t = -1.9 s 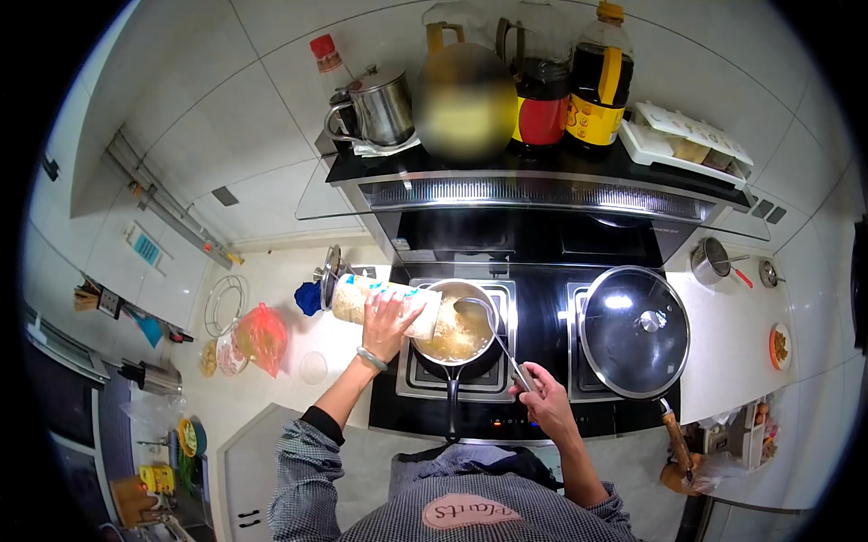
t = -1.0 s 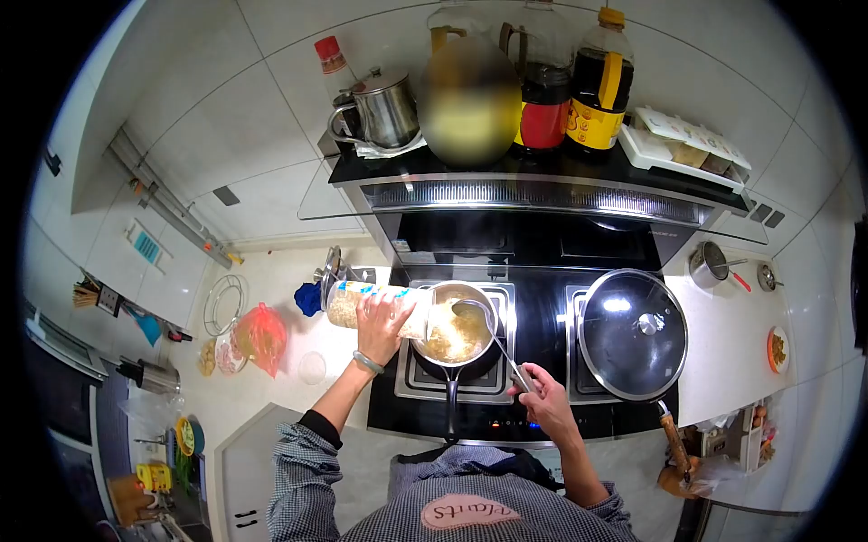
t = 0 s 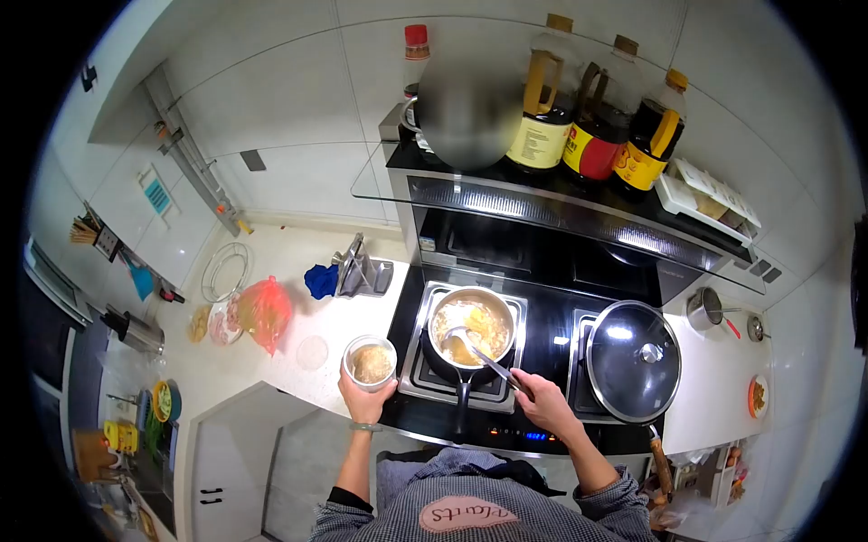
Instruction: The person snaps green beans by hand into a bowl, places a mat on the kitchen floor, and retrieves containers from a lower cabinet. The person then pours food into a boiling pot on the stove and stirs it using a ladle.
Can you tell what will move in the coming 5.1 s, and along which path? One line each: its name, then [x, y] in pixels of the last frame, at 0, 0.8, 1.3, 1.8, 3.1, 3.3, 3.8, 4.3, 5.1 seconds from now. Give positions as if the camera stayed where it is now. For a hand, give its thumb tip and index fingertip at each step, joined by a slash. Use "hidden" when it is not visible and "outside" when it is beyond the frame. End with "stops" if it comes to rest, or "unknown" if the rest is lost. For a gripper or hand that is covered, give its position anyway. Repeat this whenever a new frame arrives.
clear plastic jar of oats: [369, 363] [360, 384] [360, 384] [360, 384] [360, 385] [361, 385] [360, 384] [362, 383] [398, 333]
metal ladle: [490, 362] [498, 356] [502, 356] [494, 341] [493, 348] [507, 354] [495, 363] [514, 354] [530, 363]
left hand: [398, 384]/[353, 353] [388, 399]/[340, 380] [388, 400]/[342, 381] [387, 400]/[341, 381] [388, 400]/[339, 380] [389, 399]/[339, 380] [388, 399]/[341, 381] [391, 398]/[344, 376] [413, 353]/[424, 317]
right hand: [518, 392]/[515, 370] [529, 379]/[526, 378] [540, 373]/[526, 372] [523, 369]/[521, 347] [517, 381]/[517, 361] [529, 380]/[530, 365] [529, 384]/[517, 377] [544, 387]/[537, 374] [553, 402]/[550, 386]

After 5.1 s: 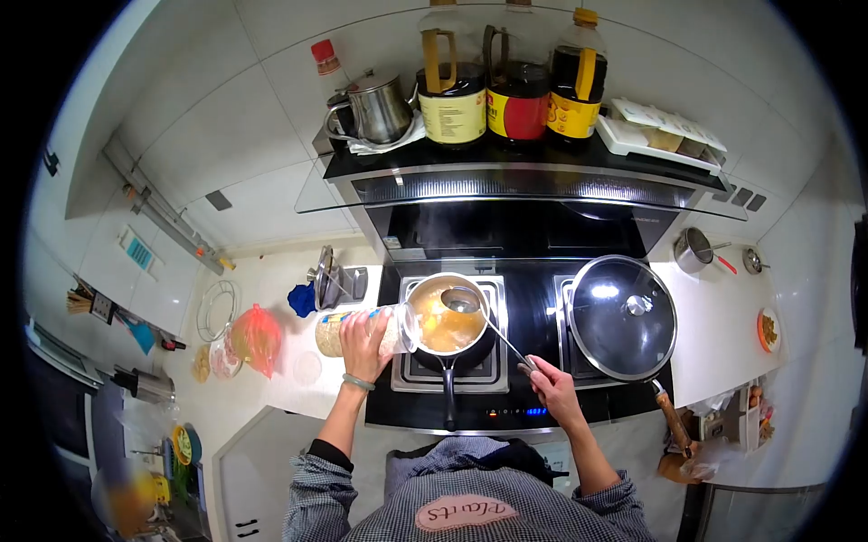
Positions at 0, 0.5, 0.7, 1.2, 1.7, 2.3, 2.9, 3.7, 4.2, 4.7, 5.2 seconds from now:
clear plastic jar of oats: [368, 332] [373, 315] [375, 313] [375, 312] [376, 313] [375, 320] [375, 315] [354, 342] [349, 395] [348, 417] [349, 434]
metal ladle: [502, 337] [512, 335] [513, 335] [508, 335] [503, 335] [499, 330] [491, 331] [454, 355] [451, 336] [466, 347] [475, 343]
left hand: [387, 349]/[386, 312] [393, 333]/[403, 298] [396, 331]/[408, 298] [397, 328]/[406, 297] [392, 329]/[409, 301] [396, 334]/[400, 303] [394, 331]/[403, 303] [383, 359]/[334, 334] [381, 408]/[328, 391] [379, 429]/[326, 413] [381, 443]/[325, 431]
right hand: [533, 373]/[528, 357] [536, 374]/[531, 357] [536, 373]/[531, 357] [534, 372]/[529, 356] [534, 371]/[526, 356] [539, 365]/[534, 349] [535, 364]/[531, 347] [505, 376]/[498, 356] [500, 360]/[496, 341] [509, 347]/[510, 356] [524, 348]/[510, 345]

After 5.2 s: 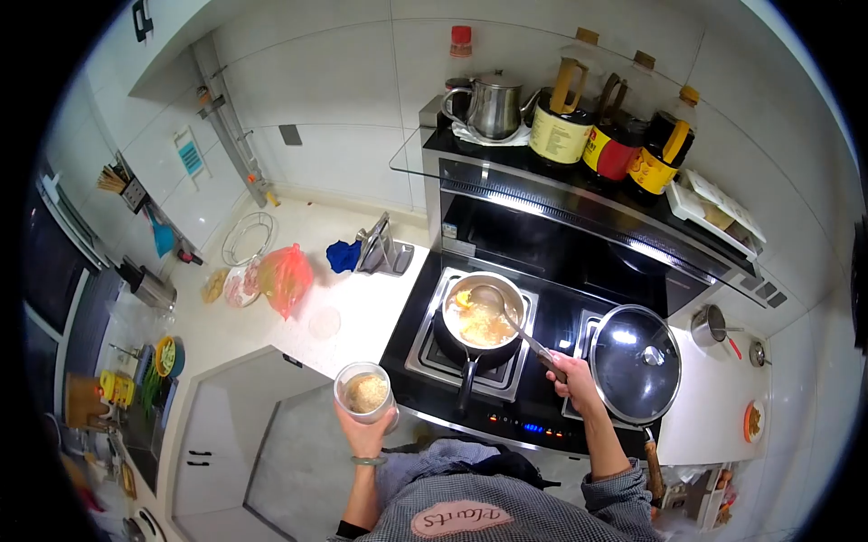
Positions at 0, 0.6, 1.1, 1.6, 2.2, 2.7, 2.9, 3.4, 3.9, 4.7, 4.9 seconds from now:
clear plastic jar of oats: [365, 393] [341, 426] [271, 433] [266, 429] [292, 361] [321, 346] [316, 348] [323, 342] [320, 343] [309, 347] [306, 351]
metal ladle: [525, 337] [515, 339] [470, 347] stops
translucent round jar lid: [324, 322] [324, 322] [324, 322] [324, 322] [334, 298] [311, 336] [306, 337] [331, 338] [326, 338] [314, 338] [316, 341]
left hand: [394, 410]/[341, 384] [373, 440]/[318, 420] [306, 445]/[267, 420] [293, 447]/[262, 423] [318, 384]/[287, 352] [341, 361]/[312, 332] [315, 350]/[308, 332] [315, 333]/[315, 325] [313, 331]/[318, 325] [327, 467]/[327, 464] [349, 535]/[352, 537]
right hand: [555, 359]/[542, 353] [526, 383]/[532, 362] [437, 378]/[441, 358] [332, 327]/[340, 329] [353, 304]/[356, 292] [329, 369]/[320, 359] [330, 351]/[324, 338] [336, 313]/[340, 323] [334, 312]/[336, 321] [302, 325]/[306, 298] [316, 359]/[306, 320]

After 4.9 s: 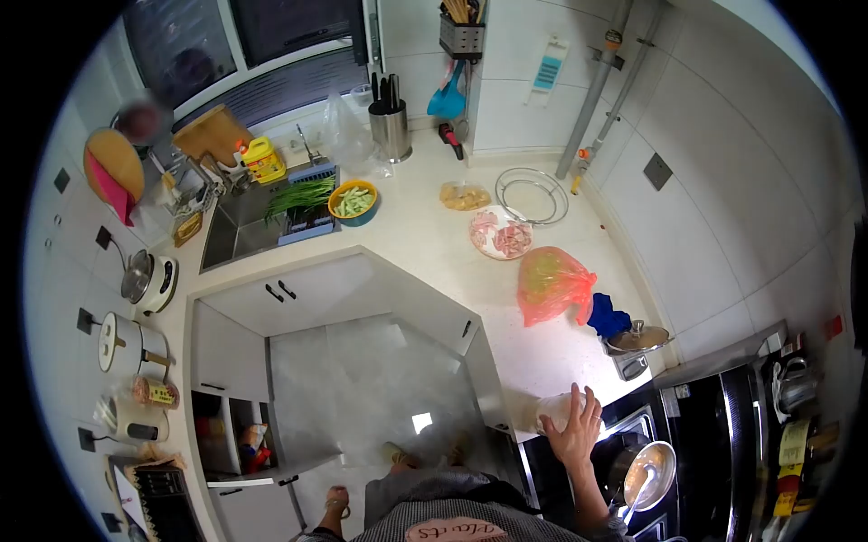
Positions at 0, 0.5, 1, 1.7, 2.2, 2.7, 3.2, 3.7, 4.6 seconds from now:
clear plastic jar of oats: [556, 413] [511, 407] [272, 377] [249, 389] [229, 430] [211, 455] [204, 454] stops
translucent round jar lid: [570, 412] [525, 401] [294, 369] [254, 394] [229, 440] [201, 465] hidden hidden hidden
jar of peanuts with yellow label: [155, 393] [155, 393] [155, 393] [155, 393] [155, 393] [155, 393] [155, 393] [155, 393] [219, 364]
left hand: [348, 487]/[347, 487] [341, 465]/[341, 464] [309, 410]/[298, 389] [263, 389]/[257, 390] [237, 420]/[233, 441] [218, 451]/[220, 469] [215, 450]/[209, 456] [225, 441]/[221, 443] [237, 417]/[233, 417]
right hand: [549, 419]/[579, 385] [506, 414]/[530, 376] [297, 393]/[288, 351] [246, 366]/[241, 345] [279, 380]/[274, 374] [276, 388]/[273, 384] [274, 397]/[271, 396] [177, 406]/[167, 391] [234, 384]/[227, 363]

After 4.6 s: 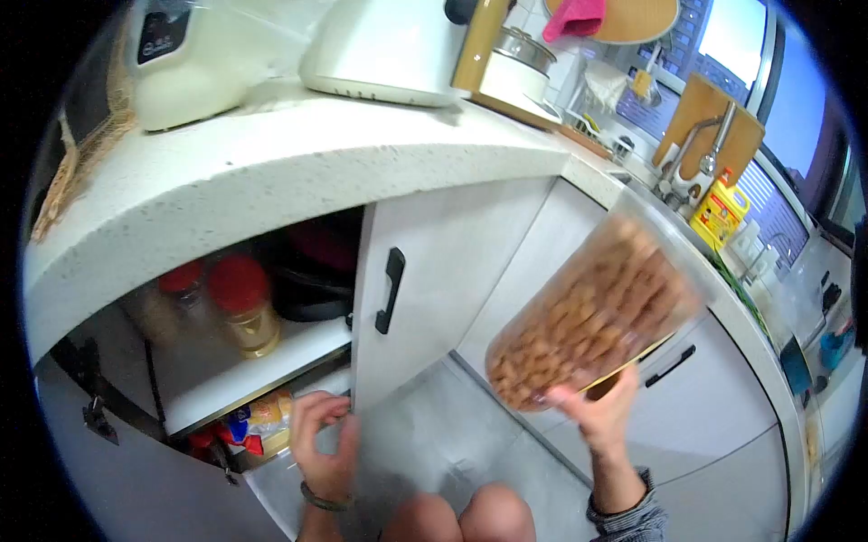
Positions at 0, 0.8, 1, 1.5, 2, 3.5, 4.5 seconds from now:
jar of peanuts with yellow label: [597, 305] [273, 409] [177, 370] [162, 332] [233, 341] hidden hidden
gray cabinet door with black handle: [149, 481] [149, 481] [149, 481] [149, 481] [149, 481] [149, 481] [334, 388]
left hand: [345, 420]/[336, 406] [326, 439]/[228, 423] [201, 377]/[130, 387] [169, 340]/[122, 337] [345, 388]/[314, 386] unknown
right hand: [545, 395]/[587, 330] [423, 469]/[439, 418] [445, 459]/[460, 419] [447, 462]/[451, 433] [449, 441]/[452, 422] unknown

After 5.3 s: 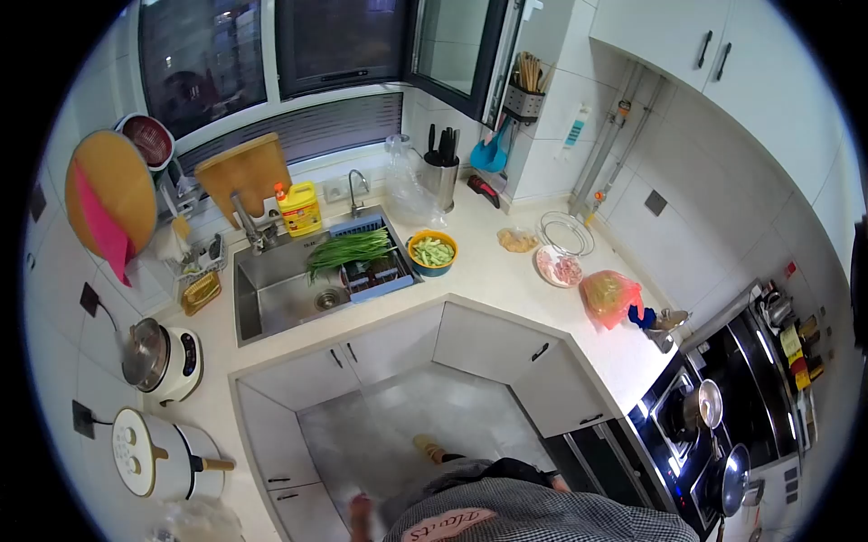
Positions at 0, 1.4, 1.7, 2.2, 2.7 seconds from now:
left hand: [359, 495]/[363, 494] [498, 494]/[494, 490] [500, 480]/[495, 479] [533, 450]/[531, 449] [540, 474]/[539, 473]
right hand: [540, 480]/[540, 481] [711, 434]/[724, 427] [717, 442]/[722, 441] [725, 439]/[726, 441] [726, 440]/[727, 442]

